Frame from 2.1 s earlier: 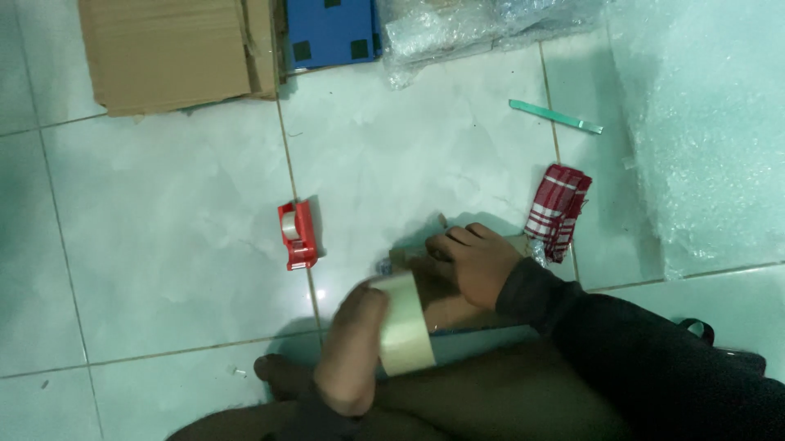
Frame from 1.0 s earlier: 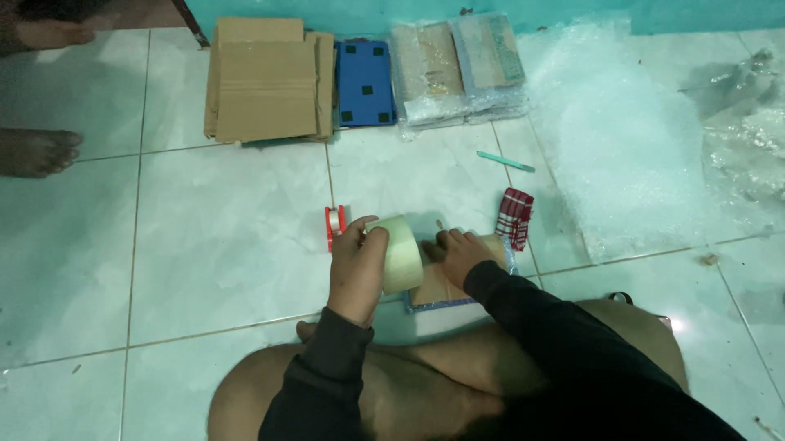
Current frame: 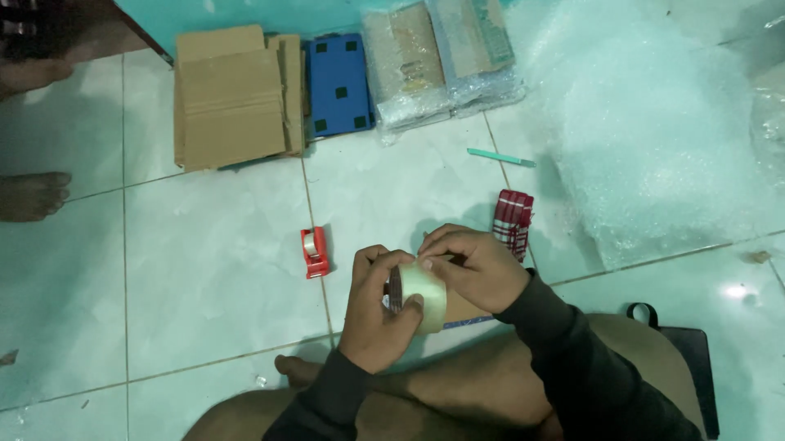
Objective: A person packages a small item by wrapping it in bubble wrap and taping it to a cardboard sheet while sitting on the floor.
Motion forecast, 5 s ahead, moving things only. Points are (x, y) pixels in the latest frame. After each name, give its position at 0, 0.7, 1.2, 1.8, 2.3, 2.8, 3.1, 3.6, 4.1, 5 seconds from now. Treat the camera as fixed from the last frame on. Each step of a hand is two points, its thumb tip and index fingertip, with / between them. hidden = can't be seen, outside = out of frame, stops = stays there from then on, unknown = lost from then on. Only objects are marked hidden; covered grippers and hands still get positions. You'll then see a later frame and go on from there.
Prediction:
wide packing tape roll: (417, 298) (420, 263) (415, 262) (348, 251) (340, 266) stops
red plaid cloth: (512, 223) (512, 223) (512, 223) (512, 223) (512, 223) (512, 223) (512, 223) (510, 221) (514, 164) (327, 167)
flat cardboard-covered package: (464, 299) (464, 299) (464, 299) (464, 299) (453, 287) (453, 266) (433, 250) (409, 224) (436, 243) (441, 250)
left hand: (413, 304)/(412, 261) (418, 263)/(397, 237) (401, 247)/(407, 248) (365, 254)/(365, 252) (363, 276)/(365, 269) (377, 268)/(359, 261) (386, 261)/(384, 257) (386, 250)/(371, 237) (404, 269)/(400, 252) (395, 265)/(368, 234)
right hand: (431, 266)/(422, 266) (425, 239)/(419, 241) (416, 241)/(412, 238) (434, 228)/(435, 221) (446, 256)/(444, 223) (455, 266)/(448, 245) (441, 266)/(439, 256) (507, 220)/(537, 192) (502, 157)/(508, 152) (494, 208)/(517, 193)

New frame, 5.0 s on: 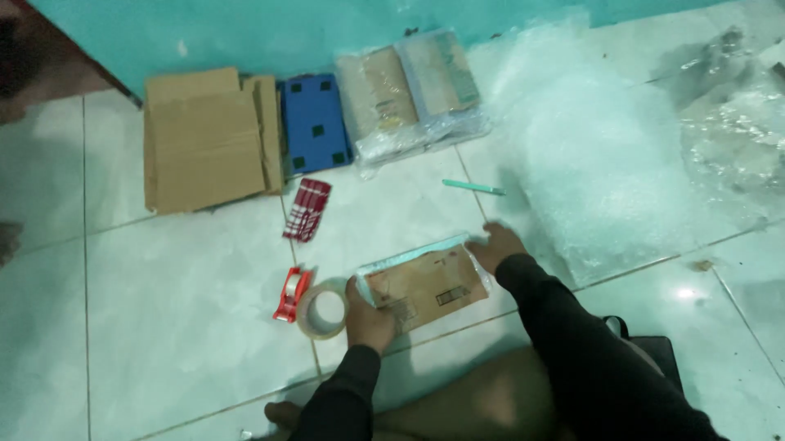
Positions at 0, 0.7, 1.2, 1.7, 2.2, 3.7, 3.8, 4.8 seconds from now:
green utility knife: (472, 186) (477, 164) stops
flat cardboard-covered package: (423, 285) (414, 268) (402, 267) stops
bubble wrap sheet: (595, 165) (595, 165) (595, 165) (645, 120) (670, 130) (433, 232) (423, 230) (386, 234)
left hand: (381, 305)/(351, 274) (398, 312)/(373, 276) (410, 315)/(374, 275) (568, 211)/(532, 192) (578, 205)/(530, 196) (344, 293)/(324, 258) (338, 297)/(318, 264) (327, 285)/(298, 266)
right hand: (467, 241)/(486, 226) (484, 183)/(483, 175) (542, 178)/(549, 179) (672, 192)/(697, 195) (694, 175)/(709, 177) (502, 232)/(499, 210) (493, 226)/(490, 211) (613, 229)/(604, 229)

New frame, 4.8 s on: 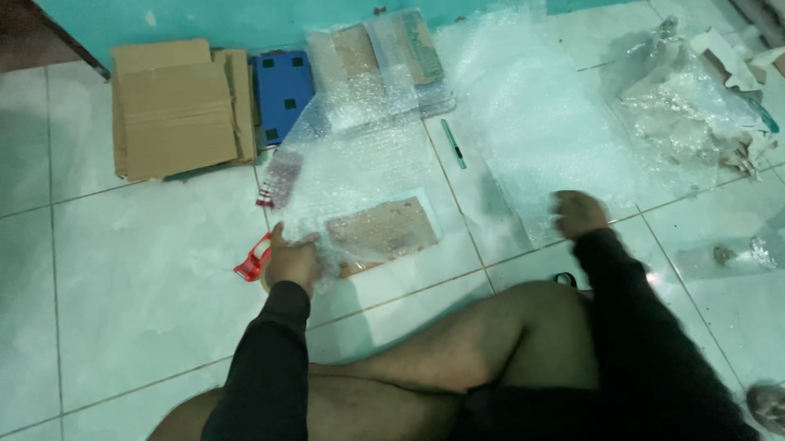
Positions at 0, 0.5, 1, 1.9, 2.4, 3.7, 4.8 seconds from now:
red plaid cloth: (280, 179) (280, 179) (280, 179) (280, 179) (280, 179) (280, 179) (263, 194)
flat cardboard-covered package: (380, 233) (380, 233) (374, 239) (589, 329) (453, 184) (386, 201) (391, 203)
bubble wrap sheet: (364, 186) (366, 191) (359, 188) (386, 240) (400, 242) (385, 249) (385, 249)
left hand: (307, 242)/(279, 226) (322, 229)/(295, 227) (314, 221)/(293, 227) (369, 309)/(322, 280) (418, 331)/(392, 284) (336, 252)/(323, 228) (265, 212)/(257, 208)
right hand: (572, 195)/(565, 197) (500, 258)/(505, 263) (407, 240)/(440, 230) (679, 358)/(655, 361) (504, 206)/(508, 196) (428, 205)/(437, 201) (430, 200)/(437, 191)

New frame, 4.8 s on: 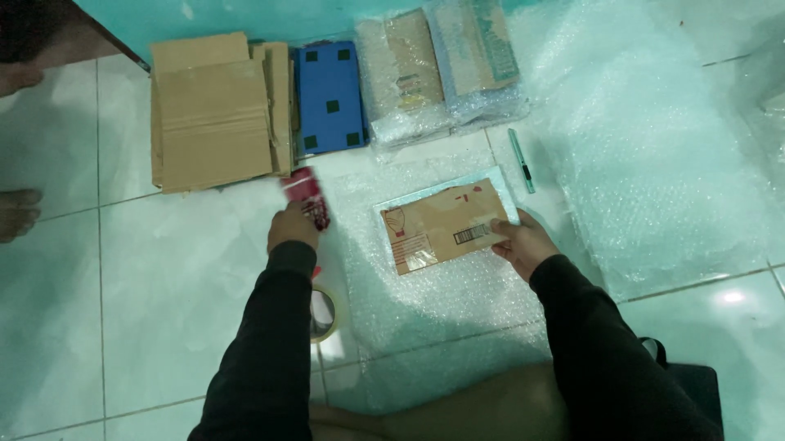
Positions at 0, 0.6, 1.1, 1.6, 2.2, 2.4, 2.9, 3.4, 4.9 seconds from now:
flat cardboard-covered package: (445, 222) (435, 224) (435, 226) (429, 224) (428, 224) (430, 223) (429, 227) (429, 226) (432, 236)
left hand: (307, 218)/(300, 211) (388, 245)/(370, 217) (398, 246)/(372, 217) (394, 246)/(366, 221) (394, 248)/(370, 222) (392, 248)/(371, 223) (395, 249)/(373, 224) (395, 250)/(373, 224) (367, 219)/(366, 217)
right hand: (492, 223)/(501, 208) (479, 228)/(491, 215) (485, 233)/(497, 229) (476, 233)/(498, 221) (476, 231)/(499, 218) (476, 229)/(499, 217) (475, 233)/(498, 224) (476, 235)/(498, 225) (485, 186)/(488, 186)

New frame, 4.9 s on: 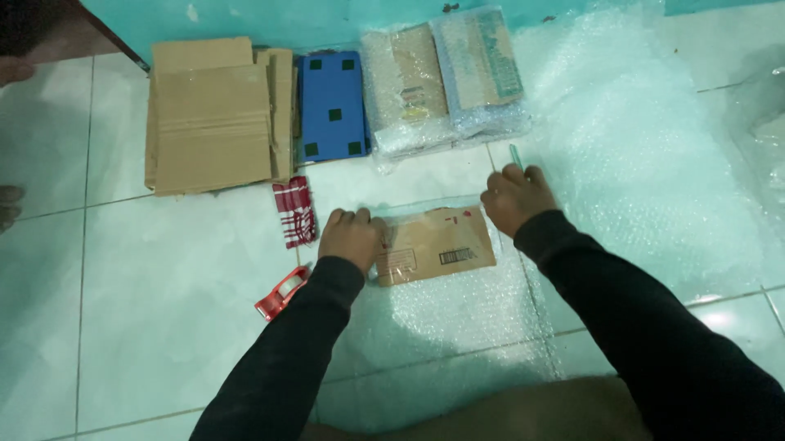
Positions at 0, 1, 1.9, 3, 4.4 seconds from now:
wide packing tape roll: hidden (319, 332) (302, 369) (282, 401) (282, 401)
red tape dispenser: (282, 293) (297, 293) (337, 289) (410, 306) (394, 296)
left hand: (372, 231)/(371, 229) (282, 318)/(263, 307) (313, 311)/(311, 313) (393, 302)/(396, 269) (368, 280)/(370, 253)
right hand: (493, 200)/(495, 200) (353, 325)/(364, 303) (327, 317)/(346, 307) (421, 326)/(420, 327) (410, 330)/(411, 339)

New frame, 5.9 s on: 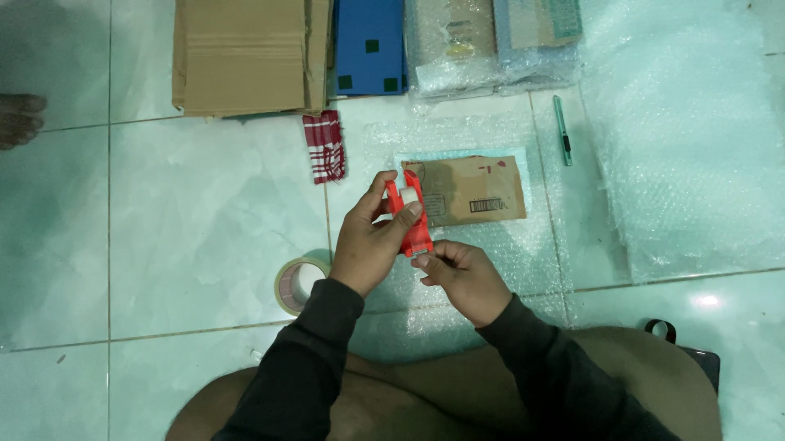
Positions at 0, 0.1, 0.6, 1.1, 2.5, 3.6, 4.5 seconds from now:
red tape dispenser: (408, 213) (408, 213) (403, 214) (339, 193) (291, 218) stops
left hand: (416, 203)/(393, 171) (415, 204)/(393, 172) (409, 202)/(386, 174) (338, 179)/(318, 163) (350, 185)/(331, 154) (495, 189)/(495, 159) (504, 189)/(498, 161)
right hand: (419, 257)/(417, 263) (420, 258)/(419, 264) (418, 255)/(428, 260) (443, 249)/(454, 236) (505, 155)/(489, 122) (541, 143)/(540, 143) (521, 164)/(532, 155)

